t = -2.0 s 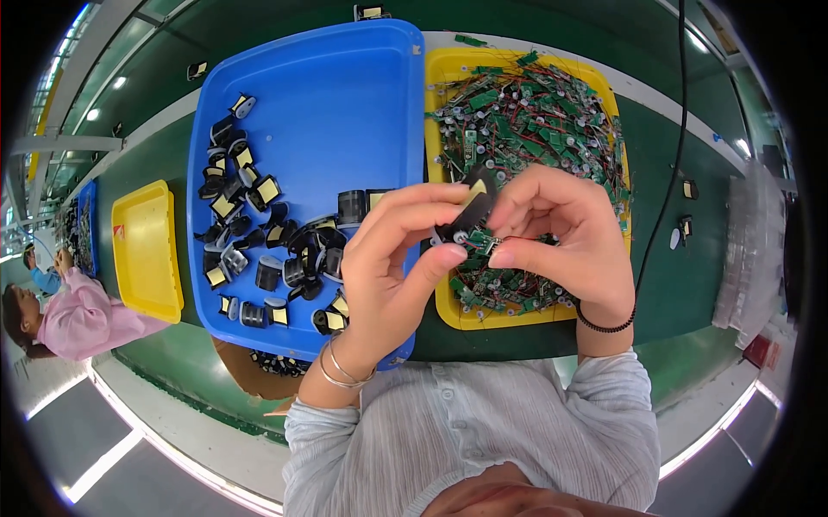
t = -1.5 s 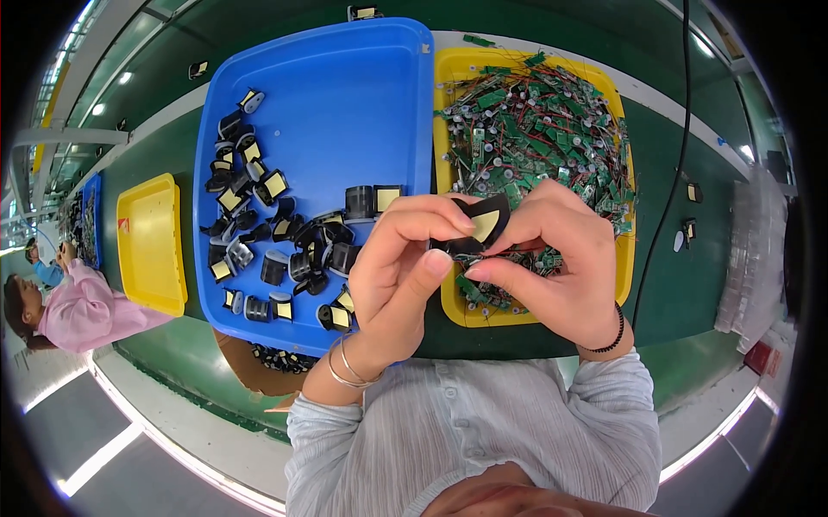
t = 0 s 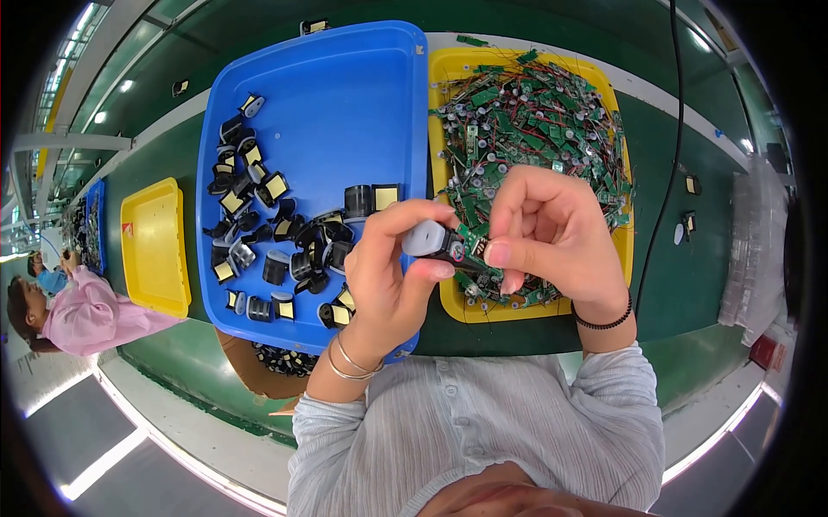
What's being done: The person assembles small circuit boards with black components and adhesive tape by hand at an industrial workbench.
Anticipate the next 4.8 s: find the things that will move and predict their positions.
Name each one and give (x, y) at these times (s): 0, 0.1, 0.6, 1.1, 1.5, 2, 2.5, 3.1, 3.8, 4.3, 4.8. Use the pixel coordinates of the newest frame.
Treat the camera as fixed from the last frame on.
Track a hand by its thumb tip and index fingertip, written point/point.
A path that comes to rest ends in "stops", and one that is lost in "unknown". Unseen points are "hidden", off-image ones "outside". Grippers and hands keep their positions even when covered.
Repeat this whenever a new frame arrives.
black plastic housing with yellow tape: (437, 243) (438, 244) (439, 248) (444, 239) (448, 217) (437, 240) (447, 246) (421, 13) stops
black plastic housing with yellow tape: (273, 189) (273, 189) (273, 189) (273, 189) (273, 189) (273, 189) (273, 189) (276, 177) (280, 167) (437, 224) (437, 186)
left hand: (456, 255)/(438, 207) (454, 252)/(431, 204) (452, 264)/(441, 209) (466, 255)/(456, 201) (449, 232)/(431, 154) (442, 243)/(448, 192) (463, 259)/(470, 213) (303, 193)/(286, 162) (281, 168)/(280, 160) (428, 177)/(433, 191) (429, 195)/(431, 177)
right hand: (485, 255)/(505, 240) (488, 252)/(507, 236) (494, 259)/(507, 241) (479, 269)/(491, 255) (472, 254)/(487, 244) (472, 262)/(473, 242) (477, 273)/(484, 261) (489, 28)/(491, 18) (545, 70)/(539, 64) (568, 111)/(568, 93) (593, 161)/(603, 139)

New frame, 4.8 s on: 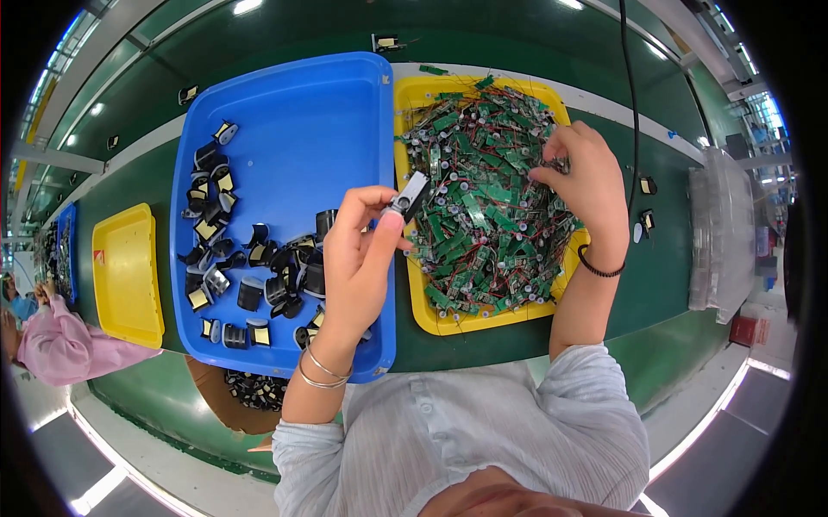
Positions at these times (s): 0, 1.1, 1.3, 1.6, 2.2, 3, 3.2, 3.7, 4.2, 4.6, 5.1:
black plastic housing with yellow tape: (408, 198) (435, 202) (433, 201) (431, 195) (422, 197) (422, 200) (423, 211) (405, 223) (410, 238) stops
small green circuit board: (556, 165) (471, 217) (471, 220) (474, 224) (471, 224) (431, 231) (430, 248) (431, 253) (439, 239) (436, 239) (437, 247)
left hand: (398, 211)/(398, 196) (436, 243)/(426, 207) (438, 244)/(426, 210) (443, 244)/(427, 213) (435, 246)/(425, 219) (410, 231)/(414, 205) (403, 243)/(408, 220) (440, 266)/(399, 215) (406, 242)/(410, 209) (417, 247)/(410, 211) (428, 252)/(414, 213)
right hand: (547, 172)/(555, 151) (458, 226)/(473, 211) (448, 229)/(471, 214) (450, 232)/(473, 222) (447, 229)/(469, 221) (436, 240)/(442, 225) (435, 260)/(444, 237) (452, 260)/(449, 241) (451, 245)/(456, 233) (450, 247)/(459, 236) (448, 255)/(453, 253)

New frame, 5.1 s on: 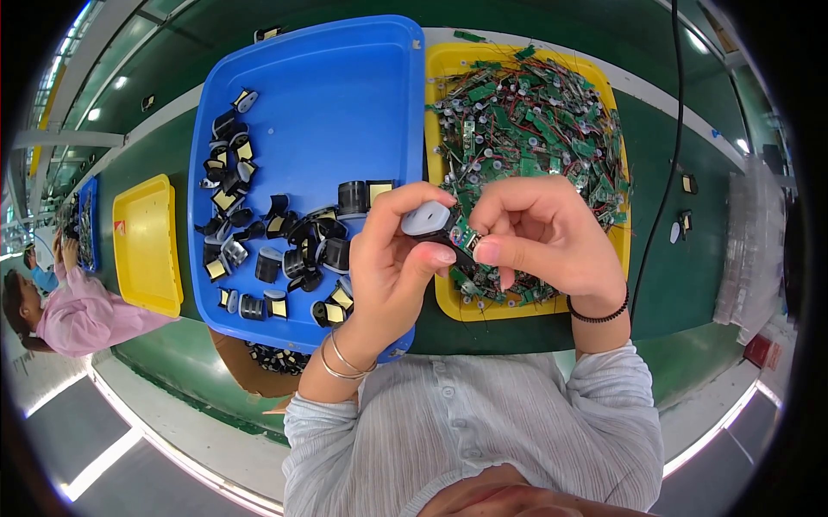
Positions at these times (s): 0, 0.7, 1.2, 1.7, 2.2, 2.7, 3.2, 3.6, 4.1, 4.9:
black plastic housing with yellow tape: (436, 229) (421, 227) (406, 217) (440, 252) outside outside stops
small green circuit board: (464, 237) (452, 244) (426, 242) (456, 266) hidden hidden hidden hidden hidden hidden
black plastic housing with yellow tape: hidden hidden hidden hidden hidden (358, 211) (327, 220) (384, 211) (450, 221) (479, 197)
left hand: (453, 243)/(441, 195) (446, 265)/(437, 193) (419, 239)/(411, 163) (456, 274)/(440, 201) (371, 330)/(377, 298) (374, 240)/(360, 227) (337, 221)/(321, 218) (403, 237)/(405, 169) (442, 223)/(442, 193) (486, 179)/(478, 137)
right hand: (476, 248)/(482, 245) (469, 259)/(487, 251) (446, 256)/(466, 246) (473, 275)/(480, 264) (504, 6)/(499, 5) (567, 44)/(575, 39) (598, 109)/(606, 107) (585, 111)/(582, 102) (532, 128)/(558, 121) (549, 129)/(560, 124)

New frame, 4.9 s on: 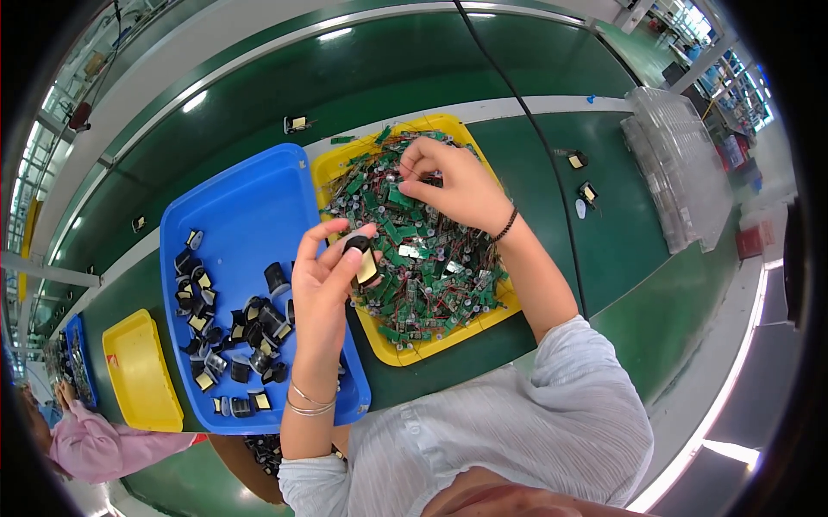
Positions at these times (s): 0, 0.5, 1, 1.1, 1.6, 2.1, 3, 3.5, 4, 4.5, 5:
black plastic housing with yellow tape: (364, 262) (362, 215) (347, 188) (348, 198) (383, 232) (365, 244) (357, 240) (358, 246) (360, 246) (368, 253) (364, 247)
small green circuit board: (406, 180) (420, 164) (417, 163) (419, 166) (398, 168) (371, 221) (386, 236) (396, 244) (399, 253) (401, 256) (390, 250)
left hand: (360, 248)/(351, 221) (355, 205)/(357, 189) (351, 203)/(345, 191) (346, 216)/(339, 206) (385, 247)/(375, 239) (382, 254)/(368, 249) (366, 264)/(350, 243) (374, 271)/(348, 247) (386, 275)/(361, 256) (390, 286)/(375, 270) (384, 269)/(361, 259)
right hand: (408, 190)/(416, 181) (423, 167)/(430, 157) (421, 168)/(417, 139) (420, 169)/(424, 123) (403, 190)/(415, 132) (381, 231)/(375, 218) (375, 255)/(384, 248) (385, 259)/(391, 251) (379, 265)/(395, 258) (384, 269)/(401, 265) (383, 259)/(386, 259)

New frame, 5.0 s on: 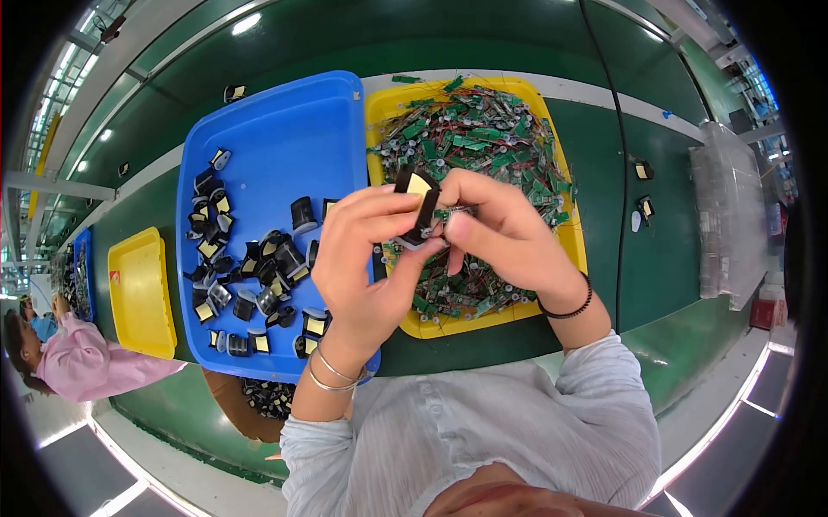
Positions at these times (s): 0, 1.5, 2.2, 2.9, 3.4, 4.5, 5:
black plastic housing with yellow tape: (417, 204) (420, 251) (422, 231) (402, 215) (418, 50) (351, 62) (351, 62)
small green circuit board: (446, 216) (439, 246) (439, 249) hidden hidden hidden hidden
black plastic housing with yellow tape: (303, 215) (303, 215) (303, 215) (303, 215) (303, 215) (399, 210) (422, 208)
small green circuit board: hidden hidden hidden hidden hidden (445, 232) (462, 221)
left hand: (432, 234)/(410, 219) (420, 249)/(411, 210) (442, 267)/(422, 174) (434, 291)/(396, 187) (321, 220)/(298, 215) (414, 246)/(396, 209) (433, 250)/(413, 218)
right hand: (438, 225)/(438, 225) (452, 253)/(466, 240) (444, 266)/(464, 261) (453, 245)/(459, 229) (431, 60)/(433, 53) (433, 237)/(437, 233) (436, 232)/(449, 226)

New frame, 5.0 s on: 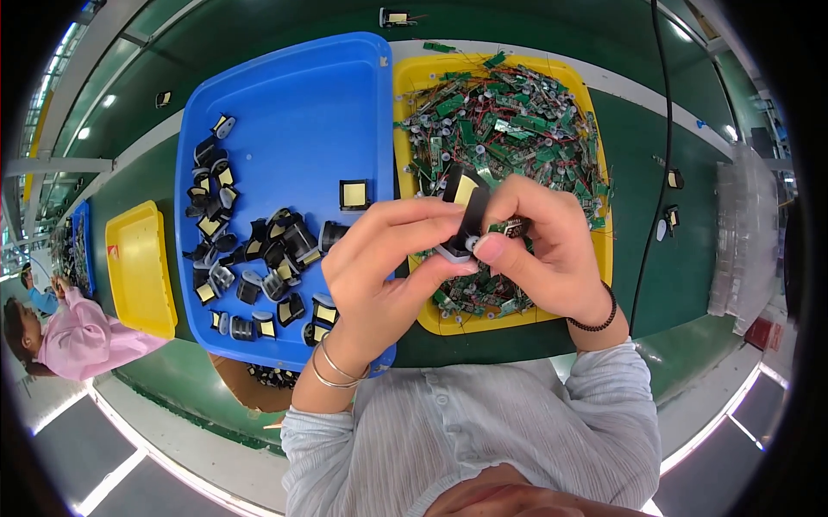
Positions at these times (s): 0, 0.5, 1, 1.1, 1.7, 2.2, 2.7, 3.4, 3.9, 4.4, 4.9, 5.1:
black plastic housing with yellow tape: (463, 211) (459, 215) (466, 217) (465, 216) (457, 237) (422, 237) (429, 244) (421, 245) (416, 255) (487, 73) (436, 12) (429, 13)
small green circuit board: (507, 230) (501, 242) (507, 243) (508, 242) (497, 250) (455, 253) (452, 239) (444, 249) (441, 278) hidden hidden hidden
black plastic housing with yellow tape: (354, 194) (354, 194) (354, 194) (354, 194) (354, 194) (354, 194) (354, 194) (354, 194) (354, 194) (354, 194) (365, 202) (363, 176)
left hand: (469, 256)/(452, 221) (466, 260)/(449, 225) (466, 265)/(460, 231) (464, 264)/(458, 230) (468, 285)/(459, 262) (424, 247)/(417, 198) (424, 245)/(421, 207) (428, 254)/(413, 214) (421, 275)/(426, 203) (366, 221)/(349, 173) (364, 221)/(353, 197) (374, 198)/(354, 181)
right hand: (477, 240)/(491, 232) (473, 249)/(485, 242) (479, 255)/(491, 254) (480, 254)/(494, 255) (473, 268)/(485, 265) (472, 248)/(474, 226) (469, 245)/(480, 233) (451, 258)/(460, 262) (437, 290)/(456, 280) (500, 112)/(515, 109) (448, 19)/(452, 14) (465, 22)/(466, 14)

